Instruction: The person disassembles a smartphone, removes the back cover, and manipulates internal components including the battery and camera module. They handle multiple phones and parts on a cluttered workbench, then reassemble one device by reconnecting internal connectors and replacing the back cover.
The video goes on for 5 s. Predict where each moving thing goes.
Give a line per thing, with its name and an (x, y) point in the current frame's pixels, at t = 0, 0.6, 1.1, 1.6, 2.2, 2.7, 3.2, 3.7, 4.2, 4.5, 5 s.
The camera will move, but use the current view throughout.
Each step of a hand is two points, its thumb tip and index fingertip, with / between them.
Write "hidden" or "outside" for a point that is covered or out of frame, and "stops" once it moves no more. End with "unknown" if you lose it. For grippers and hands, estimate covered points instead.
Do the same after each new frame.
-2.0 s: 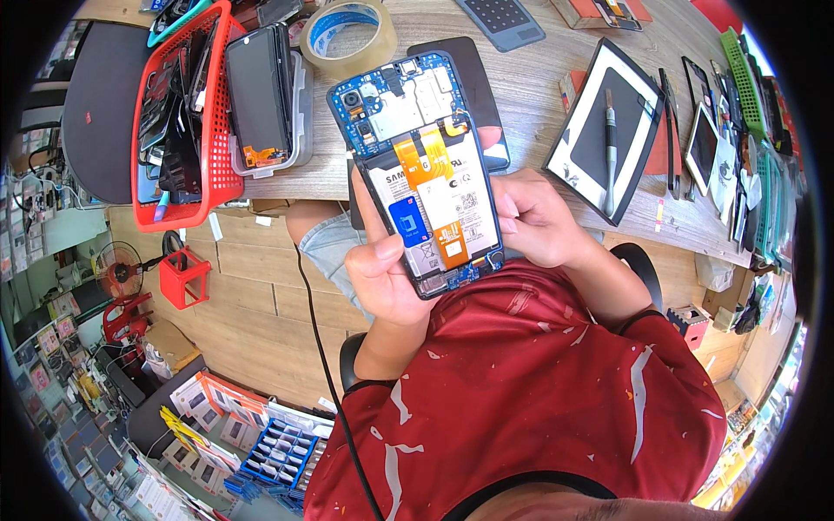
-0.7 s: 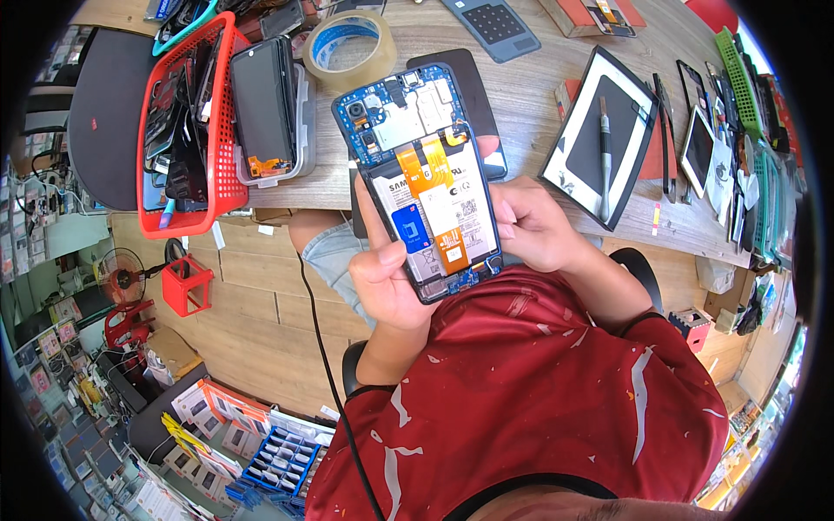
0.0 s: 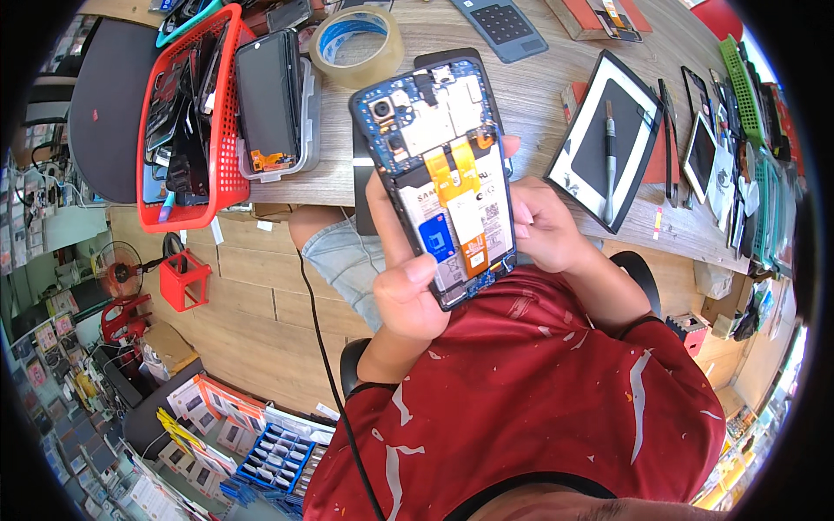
opened phone with forked orange flex cable and silver shields: (443, 180) (486, 194) (447, 188) (440, 181) (469, 190) (446, 183) (432, 175) stops
left hand: (422, 263)/(410, 117) (479, 316)/(410, 156) (426, 269)/(410, 127) (410, 251)/(405, 120) (455, 271)/(438, 133) (424, 247)/(430, 128) (376, 219)/(432, 114) (390, 220)/(423, 117) (356, 209)/(429, 109) (356, 204)/(431, 110) (364, 210)/(426, 108)
right hand: (497, 231)/(462, 208) (500, 230)/(496, 226) (491, 239)/(467, 217) (489, 234)/(459, 207) (493, 230)/(488, 222) (485, 233)/(465, 213) (482, 219)/(487, 223) (480, 223)/(477, 220) (483, 219)/(479, 225) (482, 220)/(486, 227) (481, 219)/(486, 226)

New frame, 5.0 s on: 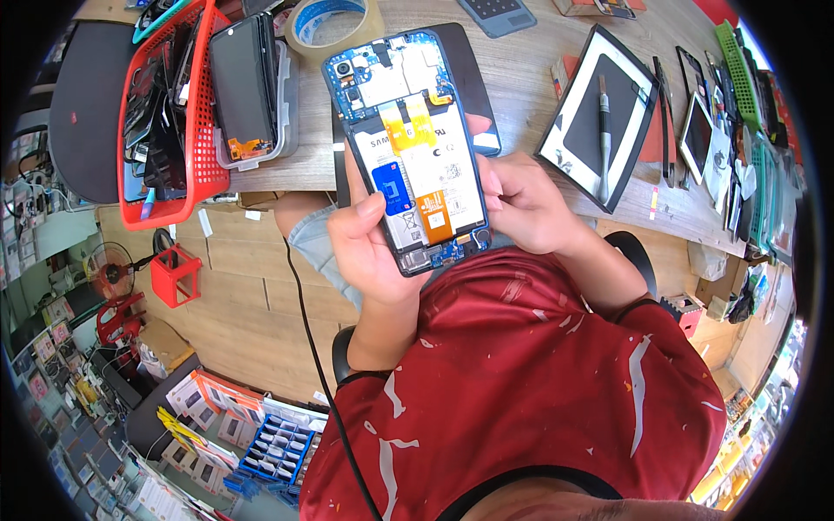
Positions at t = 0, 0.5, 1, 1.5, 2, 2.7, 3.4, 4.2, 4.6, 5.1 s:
opened phone with forked orange flex cable and silver shields: (412, 150) (412, 149) (413, 153) (416, 155) (419, 157) (428, 162) (445, 171) (435, 168) stops
left hand: (343, 192)/(408, 83) (352, 194)/(407, 85) (357, 208)/(413, 94) (383, 219)/(403, 97) (389, 225)/(404, 95) (403, 238)/(410, 105) (429, 261)/(425, 116) (420, 251)/(413, 123) (417, 252)/(413, 121) (424, 255)/(417, 119)
right hand: (469, 198)/(475, 206) (467, 201)/(479, 205) (467, 204)/(454, 197) (472, 211)/(458, 200) (470, 211)/(460, 200) (475, 216)/(467, 204) (476, 211)/(503, 206) (476, 213)/(494, 206) (475, 214)/(474, 207) (477, 213)/(488, 208)

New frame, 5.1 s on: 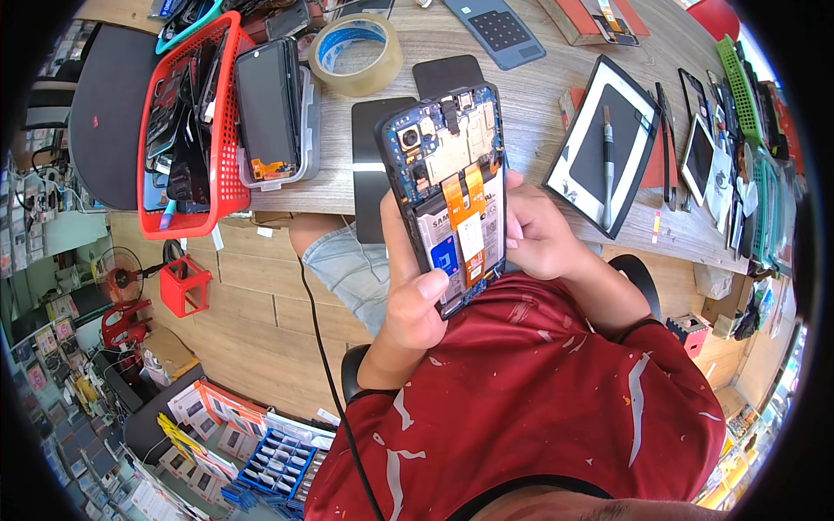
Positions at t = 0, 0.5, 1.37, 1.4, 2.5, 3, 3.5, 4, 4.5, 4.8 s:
opened phone with forked orange flex cable and silver shields: (452, 199) (441, 192) (436, 194) (436, 195) (427, 187) (427, 186) (427, 186) (428, 186) (439, 192) (330, 113)
left hand: (439, 278)/(434, 151) (419, 264)/(426, 139) (411, 255)/(423, 136) (411, 257)/(424, 137) (394, 245)/(410, 132) (395, 243)/(413, 131) (396, 242)/(415, 131) (376, 242)/(422, 130) (413, 252)/(422, 133) (275, 103)/(330, 40)
right hand: (487, 240)/(497, 234) (485, 242)/(471, 226) (482, 243)/(462, 226) (483, 245)/(462, 228) (481, 242)/(461, 224) (480, 242)/(459, 223) (480, 240)/(459, 220) (480, 238)/(464, 223) (483, 234)/(463, 220) (469, 225)/(465, 241)

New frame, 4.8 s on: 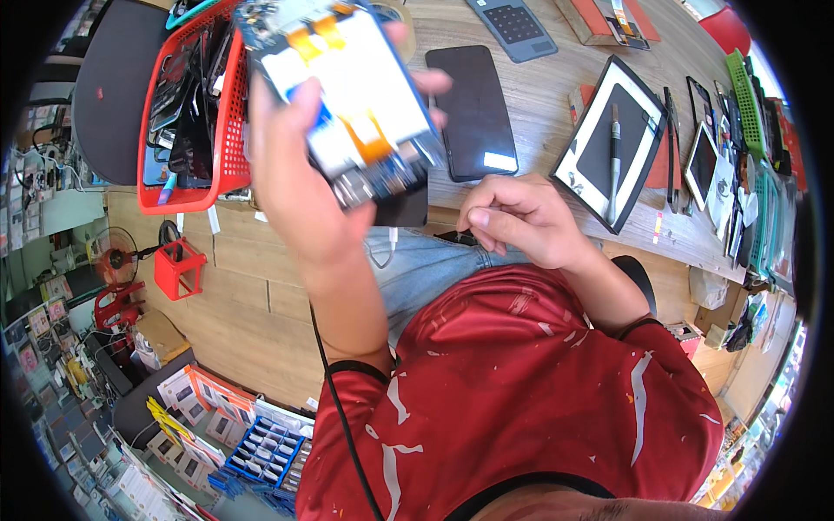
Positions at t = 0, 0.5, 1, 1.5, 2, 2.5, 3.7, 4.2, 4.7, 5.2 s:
opened phone with forked orange flex cable and silver shields: (341, 89) (358, 39) (369, 43) stops
opened phone with black sheet over its board: (401, 208) (401, 208) (401, 208) (401, 208) (396, 176) (377, 210) (270, 229) (255, 216) (309, 198) (388, 187)
white charging cable: (394, 237) (394, 237) (394, 237) (394, 237) (394, 258) (405, 290) (405, 259) (444, 250) hidden hidden
left hand: (287, 73)/(344, 18) (360, 22)/(321, 13) (354, 27)/(303, 18) (340, 187)/(330, 195) (380, 232)/(382, 226) (393, 280)/(390, 258) (301, 279)/(329, 162) (240, 269)/(311, 113) (293, 230)/(364, 115) (354, 199)/(417, 137)
right hand: (474, 213)/(469, 229) (468, 213)/(465, 228) (469, 215)/(463, 233) (463, 238)/(466, 242) (418, 244)/(417, 239) (418, 282)/(441, 273) (414, 280)/(426, 264) (448, 266)/(453, 253) (460, 261)/(459, 241) (494, 270)/(470, 237)

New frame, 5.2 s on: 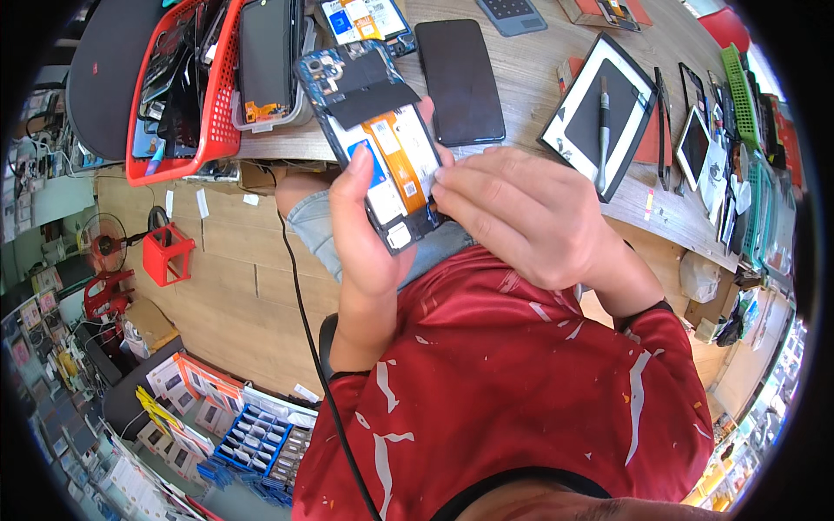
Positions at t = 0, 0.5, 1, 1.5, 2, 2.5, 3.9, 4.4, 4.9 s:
opened phone with black sheet over its board: (375, 143) (401, 146) (430, 126) (444, 129) (435, 124) (435, 122) (378, 108) (348, 107) (351, 108)
left hand: (341, 152)/(406, 99) (373, 161)/(426, 131) (407, 133)/(459, 140) (422, 134)/(476, 149) (413, 129)/(472, 134) (406, 127)/(469, 127) (345, 147)/(431, 110) (304, 147)/(411, 104) (307, 154)/(414, 94)
right hand: (482, 230)/(458, 193) (484, 252)/(476, 211) (494, 235)/(478, 198) (498, 234)/(482, 197) (484, 219)/(475, 189) (491, 210)/(474, 184) (507, 221)/(476, 159) (513, 227)/(474, 160) (506, 239)/(470, 173)

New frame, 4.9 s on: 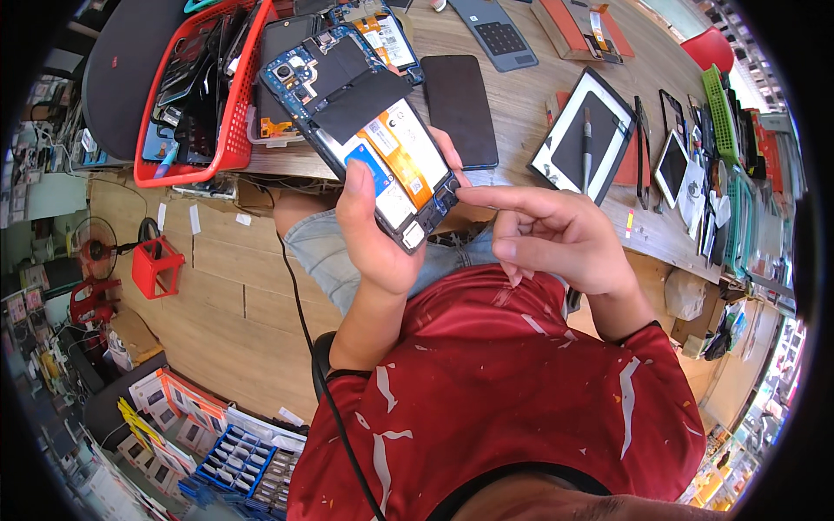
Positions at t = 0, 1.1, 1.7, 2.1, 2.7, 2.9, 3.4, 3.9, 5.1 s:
opened phone with black sheet over its board: (365, 133) (384, 144) (398, 150) (402, 153) (386, 157) (388, 155) (398, 155) (405, 159) (364, 174)
left hand: (332, 169)/(424, 123) (370, 188)/(446, 145) (405, 203)/(454, 155) (408, 207)/(453, 154) (393, 197)/(411, 121) (396, 203)/(424, 134) (383, 187)/(435, 133) (353, 166)/(429, 110) (382, 234)/(366, 118)
right hand: (500, 253)/(467, 196) (495, 215)/(470, 206) (475, 230)/(476, 217) (474, 222)/(476, 220) (479, 227)/(476, 210) (479, 227)/(474, 206) (481, 220)/(483, 209) (495, 228)/(487, 212) (466, 238)/(465, 221)

